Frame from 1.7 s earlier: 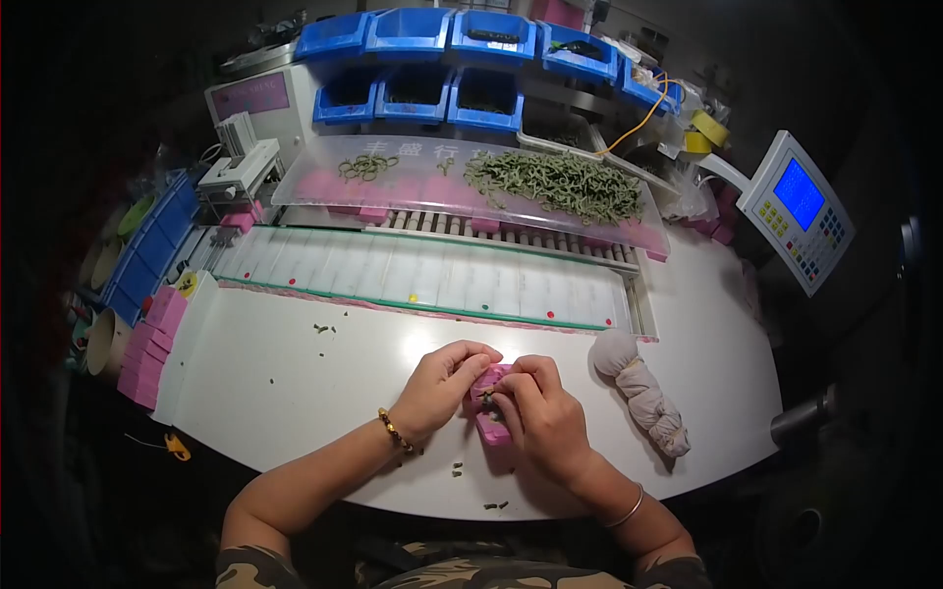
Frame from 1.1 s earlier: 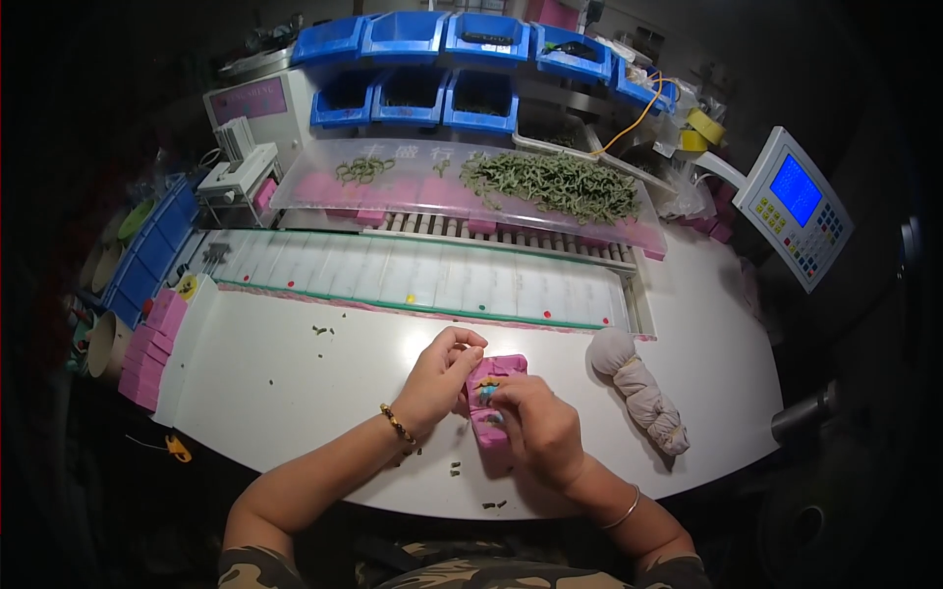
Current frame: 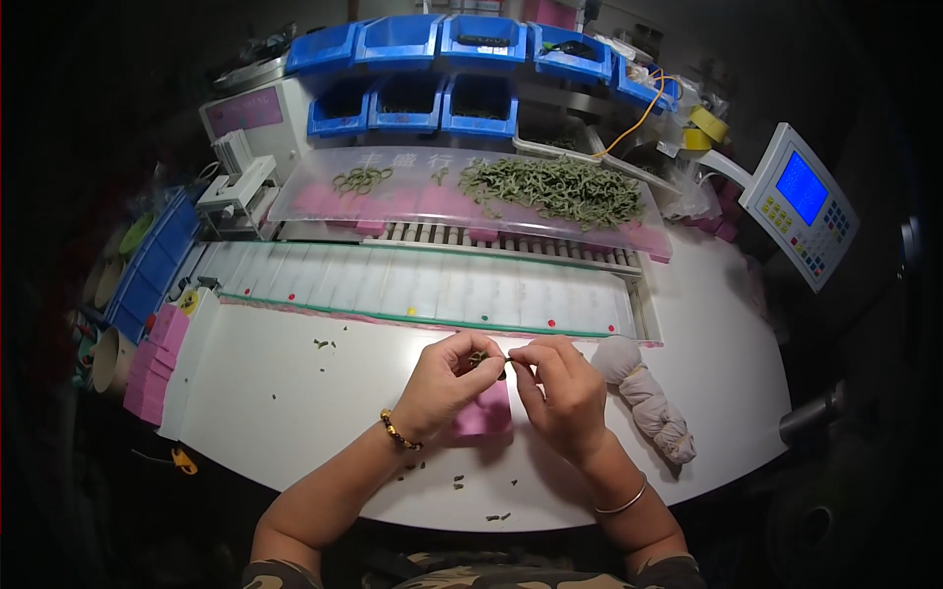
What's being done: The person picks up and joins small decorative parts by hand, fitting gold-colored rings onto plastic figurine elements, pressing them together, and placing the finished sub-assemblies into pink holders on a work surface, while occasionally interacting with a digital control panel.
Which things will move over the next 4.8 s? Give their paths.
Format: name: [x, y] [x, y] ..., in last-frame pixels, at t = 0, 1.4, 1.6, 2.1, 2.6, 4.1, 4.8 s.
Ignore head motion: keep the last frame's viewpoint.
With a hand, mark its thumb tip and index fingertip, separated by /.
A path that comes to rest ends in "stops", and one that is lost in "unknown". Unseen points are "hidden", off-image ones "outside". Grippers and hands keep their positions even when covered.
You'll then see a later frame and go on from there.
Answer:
green branched wax piece: [492, 362] [518, 337] [519, 335] [520, 335] [578, 330] hidden hidden
left hand: [499, 362]/[499, 361] [504, 381]/[492, 325] [502, 375]/[491, 328] [489, 360]/[483, 328] [459, 357]/[454, 335] [478, 364]/[474, 350] [492, 468]/[483, 352]
right hand: [520, 365]/[520, 355] [539, 343]/[536, 347] [539, 343]/[537, 345] [536, 344]/[537, 344] [594, 322]/[597, 325] [526, 459]/[526, 450] [559, 454]/[562, 404]

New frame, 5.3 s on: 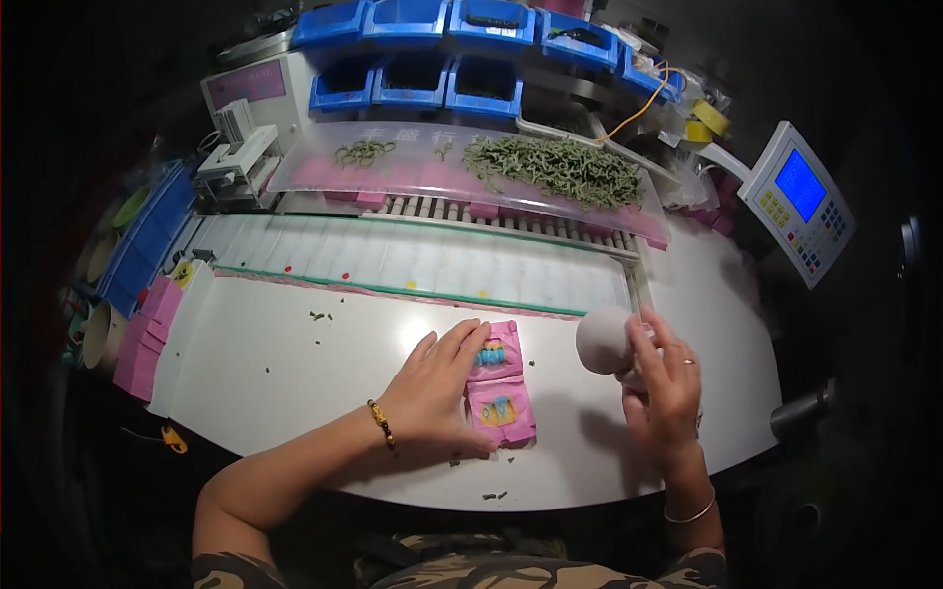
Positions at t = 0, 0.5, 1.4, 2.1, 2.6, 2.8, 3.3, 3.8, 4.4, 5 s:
pink square rubber mold: [500, 384] [497, 395] [505, 362] [501, 365] [504, 371] [501, 365] [527, 332] [488, 328] [343, 224] [277, 212]
tied cloth powder bag: [626, 358] [548, 361] [656, 385] [646, 390] stops
left hand: [488, 444]/[480, 326] [485, 445]/[476, 325] [482, 386]/[487, 344] [475, 377]/[472, 349] [478, 386]/[466, 367] [476, 384]/[458, 363] [448, 361]/[442, 337] [489, 362]/[470, 322] [358, 241]/[333, 228] [347, 336]/[325, 289]
right hand: [638, 376]/[633, 324] [567, 383]/[540, 337] [586, 389]/[583, 330] [510, 385]/[521, 357] [510, 384]/[520, 355] [510, 382]/[515, 351] [554, 327]/[547, 326] [533, 342]/[530, 334] [515, 484]/[514, 391] [434, 445]/[422, 357]

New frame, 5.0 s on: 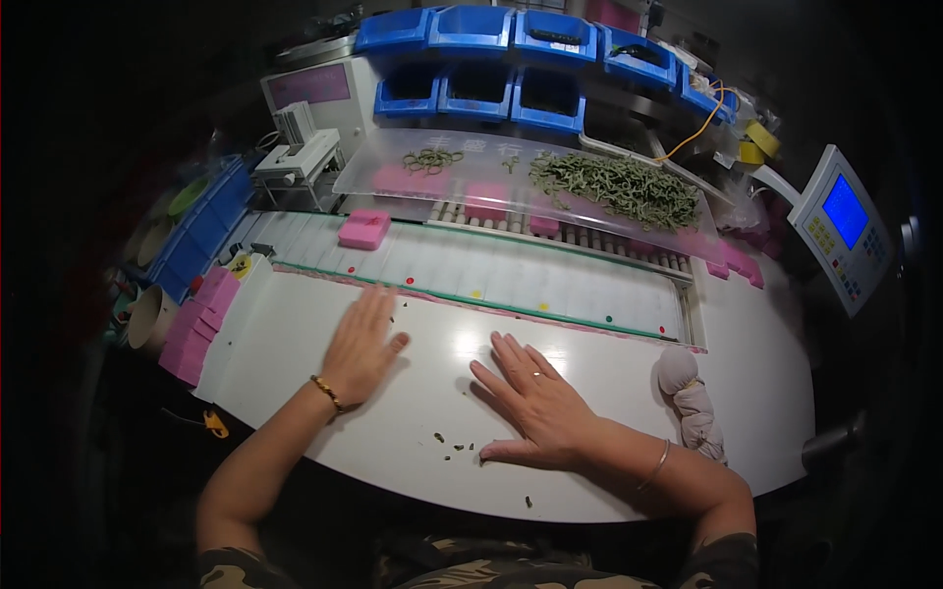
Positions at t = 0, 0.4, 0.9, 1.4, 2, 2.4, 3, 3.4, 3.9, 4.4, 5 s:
row of pink rubber molds: hidden hidden [709, 249] [709, 249] [696, 243] [689, 239] [704, 300] [665, 347] [472, 333] [432, 326] [432, 326]
pink rectangular rubber mold: hidden hidden [755, 271] [755, 271] [753, 268] [736, 261] [758, 292] [750, 340] [636, 352] [621, 336] [581, 355]
pink rectangular rubber mold: hidden hidden [741, 260] [741, 260] [740, 261] [727, 252] [740, 297] [725, 343] [581, 345] stops
left hand: [406, 339]/[387, 292] [536, 446]/[541, 381] [567, 515]/[590, 452] [429, 406]/[413, 337] [639, 294]/[639, 254] [657, 269]/[649, 245] [688, 333]/[692, 289] [642, 384]/[660, 330] [436, 376]/[454, 322] [548, 345]/[552, 305] [560, 407]/[579, 322]
right hand: [484, 451]/[481, 366] [538, 384]/[553, 318] [643, 346]/[652, 302] [690, 306]/[703, 286] [736, 274]/[754, 273] [734, 258]/[744, 254] [749, 297]/[756, 296] [737, 337]/[745, 335] [621, 383]/[627, 324] [608, 370]/[619, 311] [556, 387]/[576, 339]

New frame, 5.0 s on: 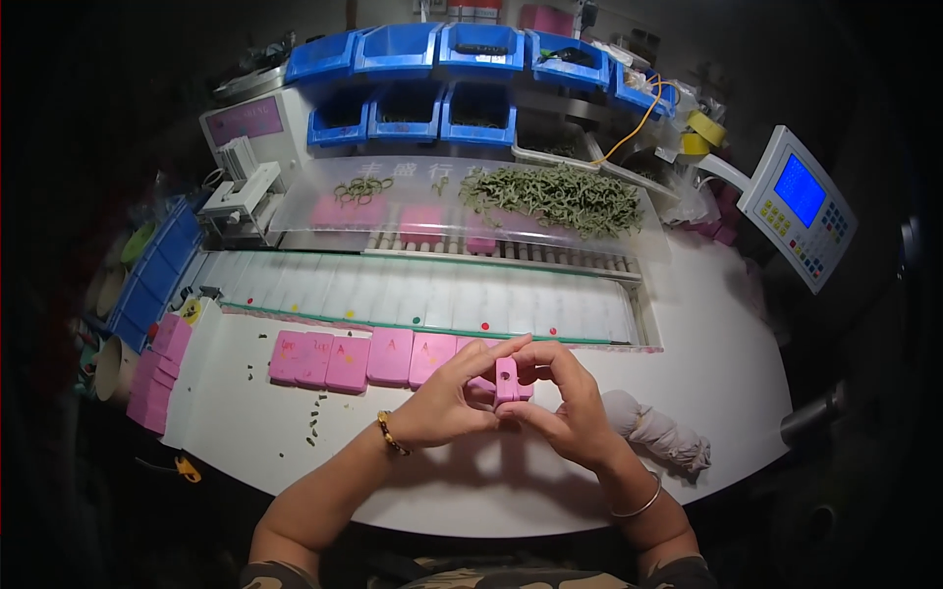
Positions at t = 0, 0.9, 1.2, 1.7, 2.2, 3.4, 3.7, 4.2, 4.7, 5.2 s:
tied cloth powder bag: [653, 431] [653, 431] [653, 431] [653, 431] [653, 431] [653, 431] [653, 431] [653, 431] [631, 435] [552, 450]
pink rectangular rubber mold: [508, 383] [455, 387] [469, 409] [477, 415] [471, 444] [475, 446] [460, 410] [356, 226] [444, 389] [513, 426]
green wax ring: hidden [453, 369] [476, 399] [480, 408] [518, 369] [515, 382] [500, 341] [368, 186] hidden hidden
left hand: [511, 426]/[522, 340] [444, 325]/[462, 351] [465, 355]/[472, 370] [470, 363]/[473, 352] [502, 374]/[514, 388] [511, 398]/[508, 404] [487, 351]/[484, 359] [353, 179]/[355, 191] [439, 321]/[442, 348] [506, 361]/[526, 360]
right hand: [502, 408]/[517, 359] [468, 446]/[461, 414] [495, 405]/[499, 381] [492, 417]/[497, 406] [534, 404]/[528, 395] [528, 381]/[513, 368] [532, 374]/[527, 349] [536, 392]/[538, 361] [619, 448]/[608, 392] [559, 449]/[535, 416]

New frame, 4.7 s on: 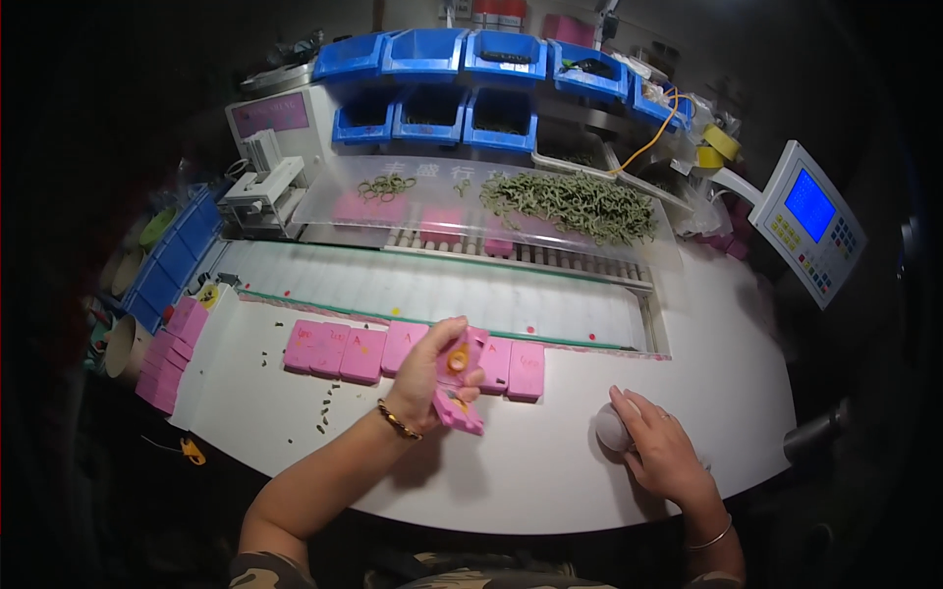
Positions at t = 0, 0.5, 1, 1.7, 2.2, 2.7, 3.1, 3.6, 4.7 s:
tied cloth powder bag: [637, 439] [563, 445] [559, 432] [574, 404] [538, 429] [639, 409] [654, 416] stops
pink rectangular rubber mold: [460, 380] [520, 415] [509, 411] [485, 372] [484, 351] [486, 365] [521, 390] [526, 373] [264, 250]
left hand: [456, 317]/[458, 343] [519, 358]/[538, 359] [505, 355]/[520, 362] [457, 324]/[500, 321] [446, 332]/[487, 332] [455, 334]/[491, 337] [509, 387]/[519, 360] [528, 402]/[507, 365] [451, 313]/[443, 316]
right hand: [624, 452]/[616, 395] [566, 445]/[545, 410] [529, 436]/[505, 393] [552, 427]/[534, 384] [523, 443]/[496, 403] [601, 400]/[592, 358] [525, 402]/[533, 372] [537, 368]/[544, 348] [754, 291]/[769, 272]

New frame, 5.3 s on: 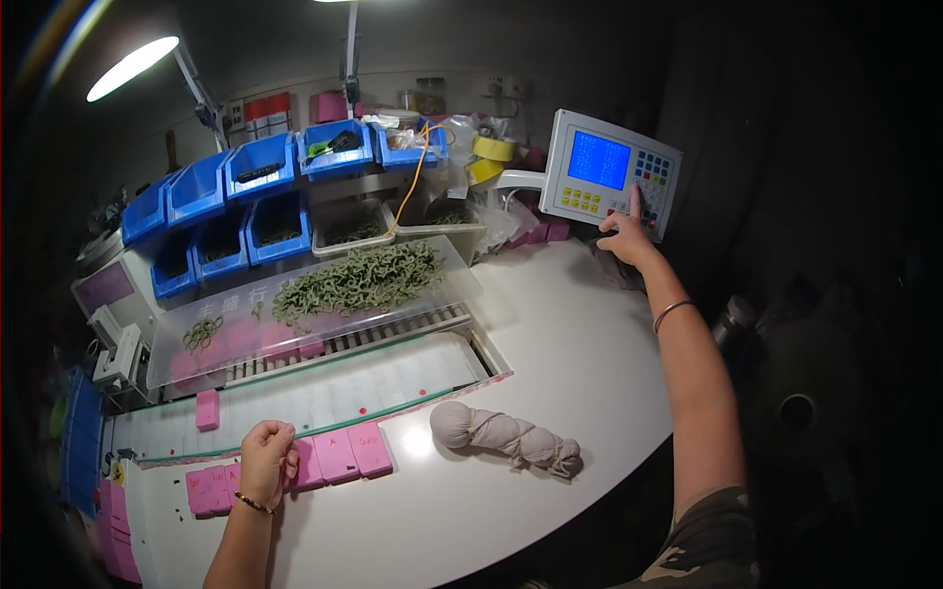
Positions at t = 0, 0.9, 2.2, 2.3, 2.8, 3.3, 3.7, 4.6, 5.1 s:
pink rectangular rubber mold: [370, 449] [368, 449] [352, 440] [348, 441] [315, 479] [334, 486] [335, 491] [355, 493] [363, 494]
green wax ring: hidden hidden [345, 448] [341, 445] [318, 467] [334, 485] [353, 435] [357, 448] [372, 455]
left hand: [288, 428]/[287, 432] [385, 470]/[368, 420] [366, 474]/[338, 420] [347, 460]/[324, 419] [287, 430]/[316, 447] [312, 443]/[321, 443] [302, 431]/[335, 448] [353, 464]/[353, 463] [365, 469]/[361, 468]
right hand: [598, 245]/[604, 233] [511, 297]/[510, 256] [382, 444]/[366, 400] [377, 447]/[366, 398] [346, 508]/[328, 486] [351, 484]/[342, 476] [370, 446]/[369, 438] [373, 466]/[368, 442] [373, 443]/[371, 447]

